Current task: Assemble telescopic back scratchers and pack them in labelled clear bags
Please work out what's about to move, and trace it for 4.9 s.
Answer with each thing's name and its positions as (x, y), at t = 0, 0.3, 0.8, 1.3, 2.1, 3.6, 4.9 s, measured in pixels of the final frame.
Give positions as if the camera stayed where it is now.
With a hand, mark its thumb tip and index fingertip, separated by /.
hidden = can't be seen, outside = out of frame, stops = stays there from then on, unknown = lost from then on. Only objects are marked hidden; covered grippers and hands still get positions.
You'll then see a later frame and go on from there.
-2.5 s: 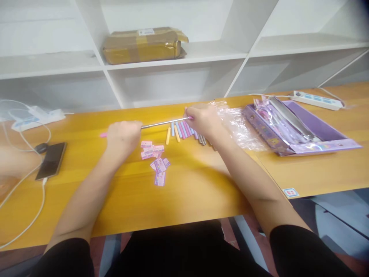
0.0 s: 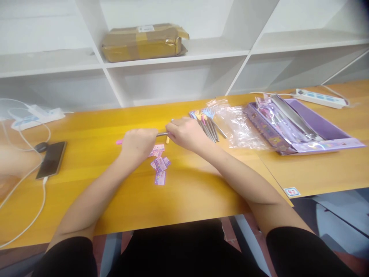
pink telescopic back scratcher: (150, 136) (150, 135) (150, 127) (150, 121) (150, 111) (153, 100) (153, 99)
left hand: (147, 138)/(148, 142) (145, 136)/(146, 141) (135, 130)/(137, 136) (129, 126)/(130, 131) (108, 118)/(110, 123) (80, 115)/(73, 118) (76, 114)/(68, 117)
right hand: (170, 129)/(171, 133) (172, 126)/(173, 132) (181, 119)/(180, 124) (190, 112)/(187, 117) (205, 100)/(206, 106) (248, 86)/(257, 89) (252, 79)/(260, 87)

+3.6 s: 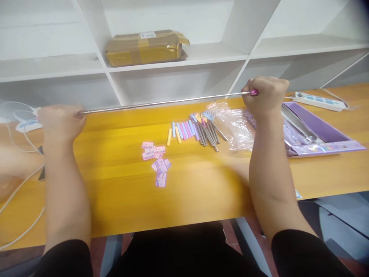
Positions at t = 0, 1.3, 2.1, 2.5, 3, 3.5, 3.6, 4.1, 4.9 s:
pink telescopic back scratcher: (155, 103) (154, 102) (157, 103) (157, 104) (157, 106) (152, 119) (150, 119) (151, 143) (150, 142)
left hand: (84, 117)/(77, 121) (80, 117)/(72, 119) (80, 116)/(78, 121) (80, 116)/(77, 122) (90, 118)/(89, 123) (121, 125)/(123, 131) (119, 125)/(122, 131) (149, 138)/(149, 145) (148, 141)/(149, 147)
right hand: (248, 90)/(256, 92) (251, 83)/(259, 91) (252, 84)/(260, 91) (251, 87)/(259, 91) (237, 92)/(245, 98) (200, 113)/(198, 116) (200, 112)/(199, 116) (174, 133)/(173, 138) (172, 136)/(172, 140)

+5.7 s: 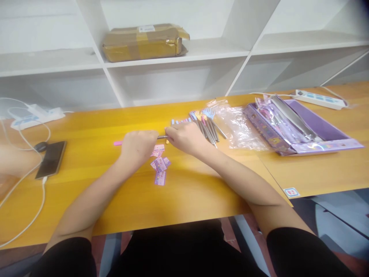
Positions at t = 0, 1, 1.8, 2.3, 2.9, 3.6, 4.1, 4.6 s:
pink telescopic back scratcher: (148, 138) (144, 122) (145, 113) (152, 106) stops
left hand: (146, 138)/(147, 144) (121, 125)/(123, 131) (107, 117)/(105, 122) (89, 115)/(82, 119) (88, 116)/(82, 120) (86, 115)/(80, 119) (88, 117)/(83, 120) (82, 115)/(80, 120)
right hand: (172, 132)/(171, 137) (186, 117)/(185, 122) (202, 106)/(200, 110) (238, 98)/(238, 99) (236, 98)/(236, 101) (232, 99)/(237, 101) (232, 95)/(245, 99) (235, 93)/(245, 98)

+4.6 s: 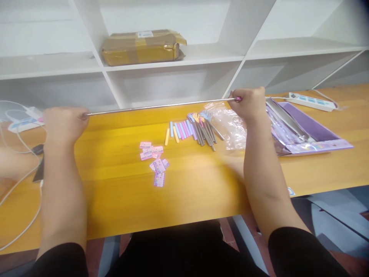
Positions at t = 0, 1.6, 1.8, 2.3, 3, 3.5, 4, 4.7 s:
pink telescopic back scratcher: (149, 108) (152, 114) (152, 115) (155, 116) (151, 127) (153, 129) (152, 131) (150, 130)
left hand: (81, 117)/(79, 123) (106, 122)/(107, 126) (112, 124)/(114, 128) (112, 125)/(113, 130) (126, 131)/(127, 135) (134, 134)/(134, 138) (134, 135)/(135, 139) (131, 132)/(133, 139)
right hand: (231, 96)/(241, 101) (215, 107)/(219, 111) (211, 109)/(213, 113) (214, 109)/(216, 112) (189, 124)/(189, 128) stops

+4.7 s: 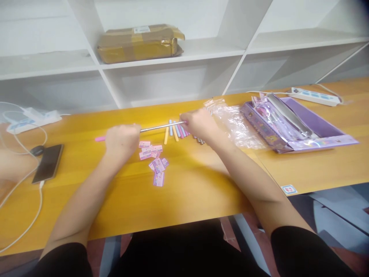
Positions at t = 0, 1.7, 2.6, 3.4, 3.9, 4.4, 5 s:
pink telescopic back scratcher: (148, 129) (152, 147) (155, 148) (155, 148) (157, 148) (161, 147) (162, 138)
long clear plastic bag: hidden hidden hidden (226, 123) (189, 104) (157, 119) (157, 110)
left hand: (129, 132)/(131, 139) (154, 148)/(156, 152) (159, 148)/(156, 152) (160, 150)/(157, 154) (170, 142)/(169, 142) (171, 144)/(165, 144) (169, 143)/(160, 148)
right hand: (185, 122)/(185, 125) (166, 144)/(167, 148) (170, 132)/(172, 132) (222, 118)/(226, 116) (188, 108)/(181, 116) (169, 114)/(169, 122) (156, 128)/(161, 134)

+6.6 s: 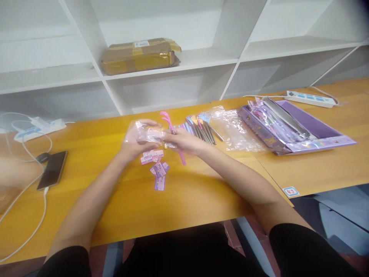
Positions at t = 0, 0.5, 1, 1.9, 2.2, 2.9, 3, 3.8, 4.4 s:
pink telescopic back scratcher: (176, 138) (182, 135) (180, 135) (180, 135) (179, 135) (167, 126) (166, 127) (150, 122) (149, 123)
long clear plastic bag: (141, 133) (134, 126) (141, 128) (145, 127) (149, 128) (129, 121) (131, 121) (126, 119) (127, 121)
left hand: (159, 147)/(153, 125) (149, 137)/(143, 118) (156, 138)/(150, 119) (155, 127)/(156, 124) (162, 132)/(162, 130) (142, 120)/(139, 116) (145, 121)/(143, 117) (142, 119)/(140, 117) (143, 120)/(144, 119)
right hand: (156, 135)/(171, 140) (165, 126)/(182, 139) (162, 130)/(169, 142) (162, 135)/(160, 136) (160, 137)/(163, 135) (167, 126)/(177, 138) (167, 126)/(178, 138) (169, 124)/(181, 134) (169, 122)/(181, 132)

